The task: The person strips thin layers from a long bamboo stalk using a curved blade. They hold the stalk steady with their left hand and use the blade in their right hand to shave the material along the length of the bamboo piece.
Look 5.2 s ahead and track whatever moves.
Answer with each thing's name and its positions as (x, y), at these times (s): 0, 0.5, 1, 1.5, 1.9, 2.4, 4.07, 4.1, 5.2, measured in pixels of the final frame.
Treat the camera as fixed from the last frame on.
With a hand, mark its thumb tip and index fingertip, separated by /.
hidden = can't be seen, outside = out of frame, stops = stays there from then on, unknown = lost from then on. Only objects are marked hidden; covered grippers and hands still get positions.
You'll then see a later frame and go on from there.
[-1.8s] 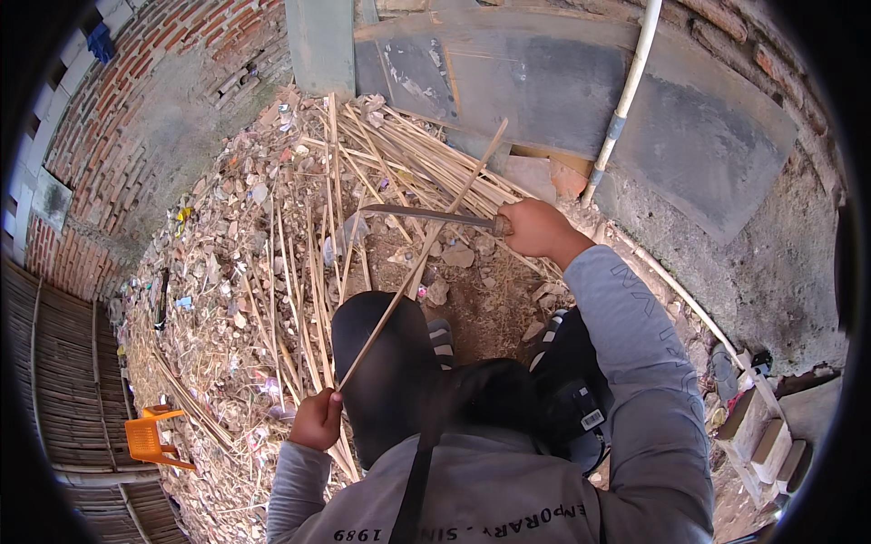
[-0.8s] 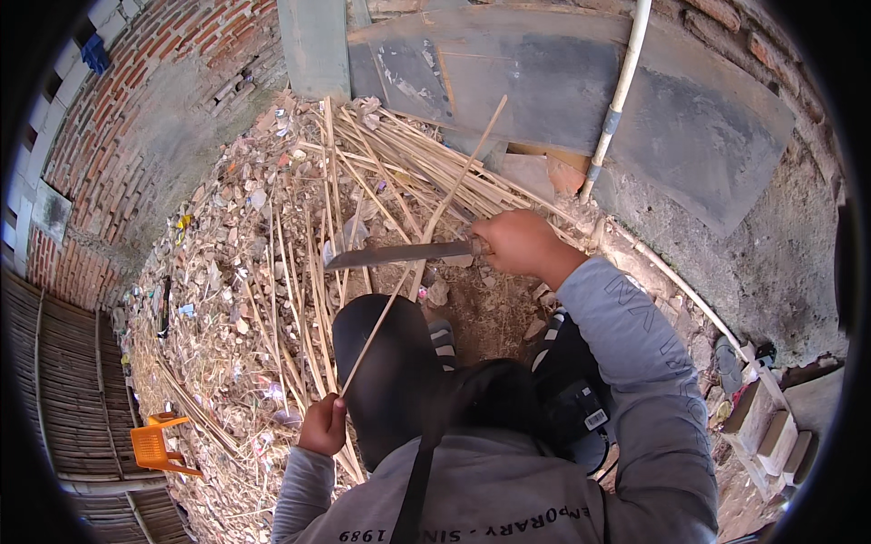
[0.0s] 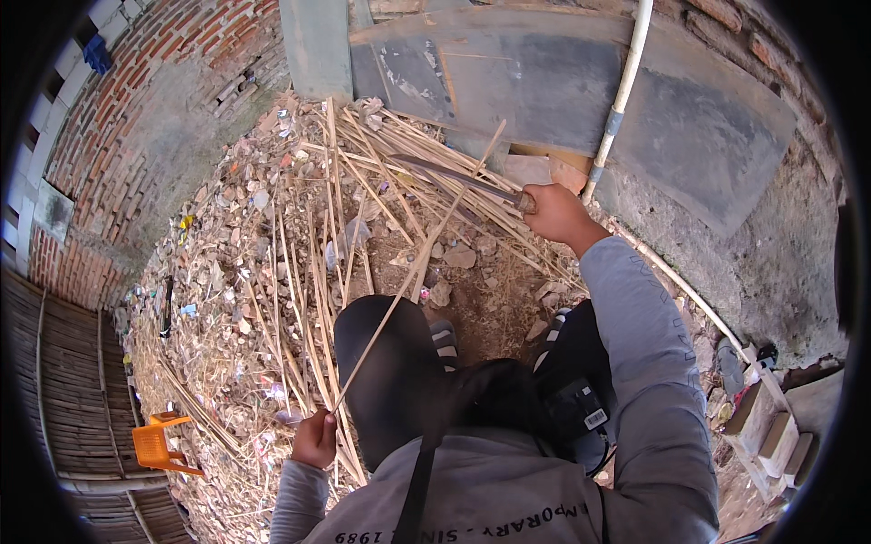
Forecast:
long thin bamboo strip: (414, 271) (406, 280) (411, 281) (408, 271) (420, 270) (425, 283) (418, 266) (426, 268) (425, 253)
curved machete with wooden handle: (468, 180) (486, 164) (500, 156) (415, 261) (425, 246) (483, 179) (403, 278) (405, 289) (411, 237)
left hand: (331, 415)/(332, 429) (322, 425)/(323, 434) (332, 424)/(325, 428) (337, 417)/(343, 429) (337, 409)/(336, 421) (335, 406)/(328, 415) (344, 395)/(338, 406) (345, 397)/(339, 409) (354, 391)/(348, 405)
right hand: (529, 215)/(525, 200) (540, 204)/(537, 184) (544, 204)/(545, 187) (495, 259)/(487, 242) (500, 262)/(492, 247) (522, 218)/(517, 204) (488, 270)/(478, 257) (485, 273)/(475, 260) (491, 251)/(487, 236)

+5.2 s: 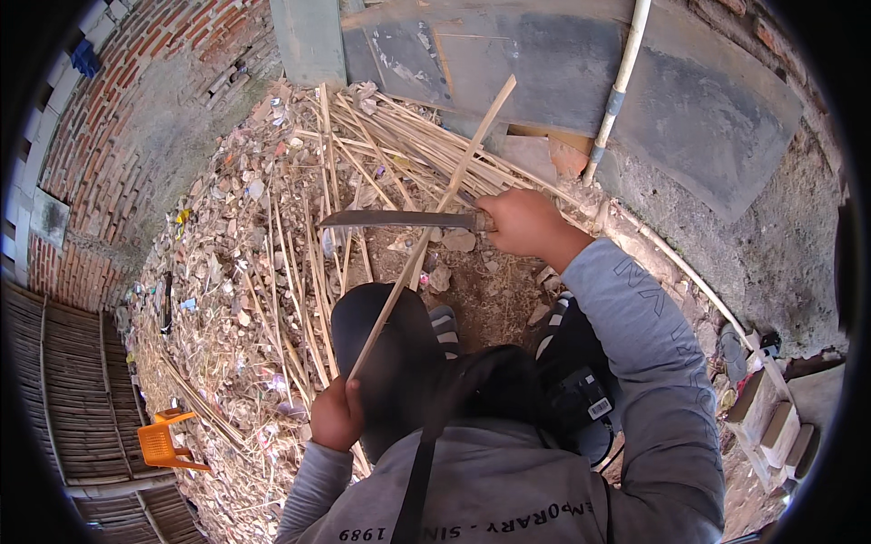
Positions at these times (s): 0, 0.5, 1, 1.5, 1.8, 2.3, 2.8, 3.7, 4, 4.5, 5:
long thin bamboo strip: (427, 235) (432, 235) (434, 242) (426, 239) (411, 235) (408, 232) (404, 230) (413, 257) (411, 263) (417, 262) (409, 248)
curved machete with wooden handle: (412, 219) (407, 249) (406, 278) (417, 213) (412, 225) (416, 212) (463, 133) (416, 218) (429, 200) (417, 250) (405, 254)
left hand: (355, 381)/(349, 395) (355, 381)/(349, 395) (343, 386)/(340, 397) (340, 388)/(340, 398) (340, 389)/(341, 401) (333, 388)/(335, 402) (325, 397)/(329, 408) (339, 414)/(337, 423) (338, 412)/(334, 421) (331, 403)/(335, 409) (344, 396)/(339, 411)
right hand: (496, 233)/(491, 217) (493, 241)/(482, 221) (491, 233)/(480, 221) (498, 233)/(489, 219) (498, 233)/(492, 217) (501, 218)/(495, 203) (531, 180)/(531, 162) (496, 237)/(485, 214) (499, 225)/(493, 205) (481, 259)/(488, 232) (483, 259)/(479, 244)

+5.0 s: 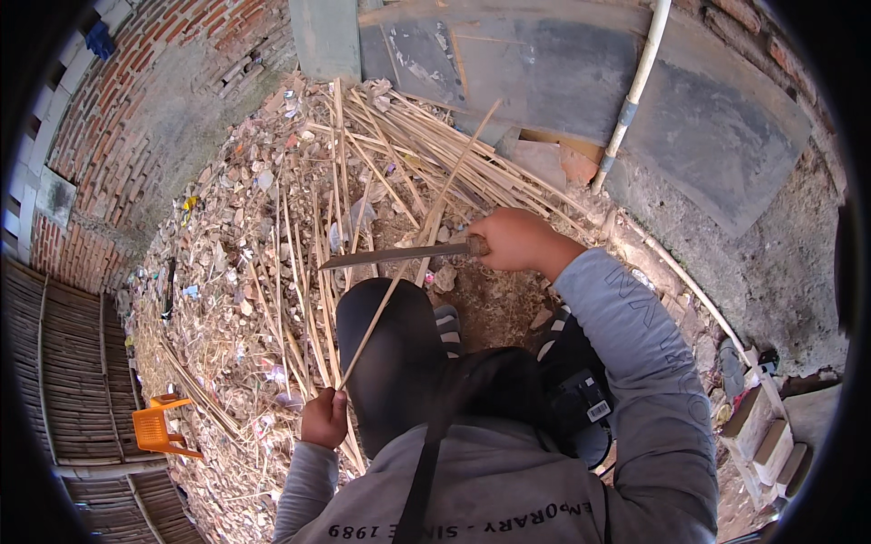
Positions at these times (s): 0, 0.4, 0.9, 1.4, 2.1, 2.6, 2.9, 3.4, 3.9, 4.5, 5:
long thin bamboo strip: (412, 248) (410, 240) (417, 255) (434, 257) (414, 250) (417, 254) (406, 252) (414, 247) (406, 253) (417, 258) (410, 256)
curved machete with wooden handle: (410, 253) (412, 243) (398, 279) (389, 313) (412, 237) (403, 261) (448, 180) (410, 228) (453, 179) (403, 278) (407, 253)
right hand: (486, 261)/(483, 246) (486, 252)/(481, 237) (479, 269)/(471, 250) (465, 283)/(458, 278) (487, 249)/(482, 234) (475, 254)/(473, 243) (514, 207)/(517, 191) (487, 248)/(481, 235) (513, 212)/(513, 194) (486, 255)/(472, 239) (483, 255)/(481, 239)

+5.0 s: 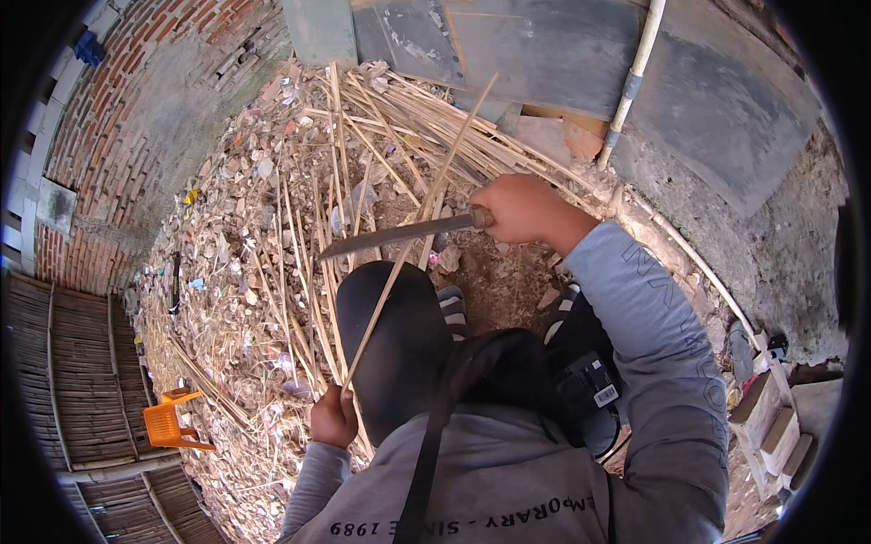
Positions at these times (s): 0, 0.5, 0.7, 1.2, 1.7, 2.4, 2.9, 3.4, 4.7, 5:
long thin bamboo strip: (415, 234) (413, 236) (411, 237) (427, 251) (427, 245) (427, 249) (425, 237) (417, 235) (410, 234) (412, 231)
curved machete with wooden handle: (411, 231) (452, 155) (431, 190) (416, 238) (444, 164) (416, 234) (444, 154) (419, 188) (417, 218) (409, 247)
right hand: (489, 231)/(487, 215) (503, 196)/(507, 182) (500, 211)/(504, 194) (490, 237)/(493, 218) (506, 208)/(506, 190) (490, 236)/(488, 218) (510, 190)/(506, 174) (493, 216)/(492, 206) (499, 223)/(487, 199) (493, 237)/(483, 222)

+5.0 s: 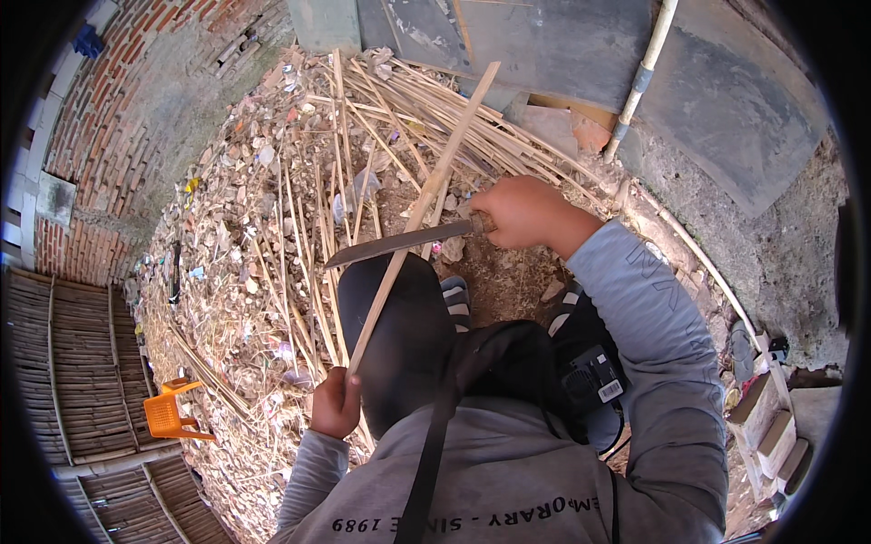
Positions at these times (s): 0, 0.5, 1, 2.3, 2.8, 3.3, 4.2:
long thin bamboo strip: (415, 222) (421, 229) (425, 225) (439, 220) (420, 211) (424, 213) (425, 224)
curved machete with wooden handle: (412, 238) (404, 257) (403, 237) (427, 178) (414, 185) (438, 163) (414, 240)
right hand: (499, 229)/(489, 213) (490, 243)/(475, 223) (488, 232)/(479, 215) (503, 204)/(501, 185) (497, 209)/(492, 195) (510, 198)/(508, 177) (496, 237)/(489, 218)

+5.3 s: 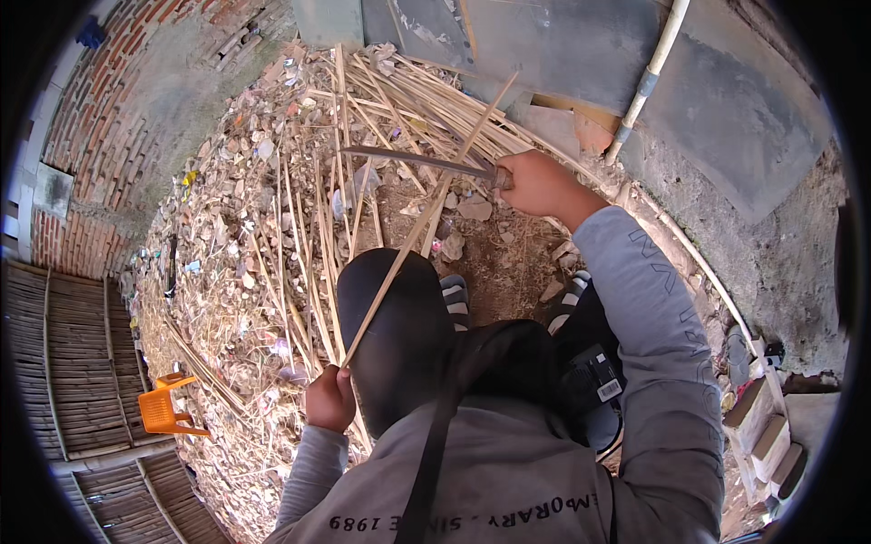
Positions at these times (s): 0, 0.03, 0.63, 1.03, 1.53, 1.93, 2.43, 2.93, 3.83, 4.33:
long thin bamboo strip: (425, 220) (425, 223) (421, 243) (426, 251) (423, 240) (425, 235) (418, 235) (412, 223) (429, 224) (424, 220)
curved machete with wooden handle: (431, 162) (440, 150) (403, 258) (419, 222) (407, 213) (407, 217) (409, 213) (402, 244) (406, 203) (399, 243)
left hand: (345, 368)/(343, 379) (344, 368)/(341, 380) (340, 389)/(339, 404) (336, 389)/(331, 404) (335, 387)/(334, 402) (333, 386)/(332, 401) (326, 380)/(338, 400) (354, 377)/(346, 389) (359, 368)/(354, 380) (354, 366)/(360, 379)
right hand: (505, 195)/(503, 184) (508, 195)/(506, 184) (485, 239)/(481, 225) (497, 229)/(498, 210) (486, 227)/(485, 210) (490, 227)/(485, 210) (492, 226)/(486, 211) (488, 241)/(480, 226) (489, 220)/(484, 204) (484, 229)/(479, 217)

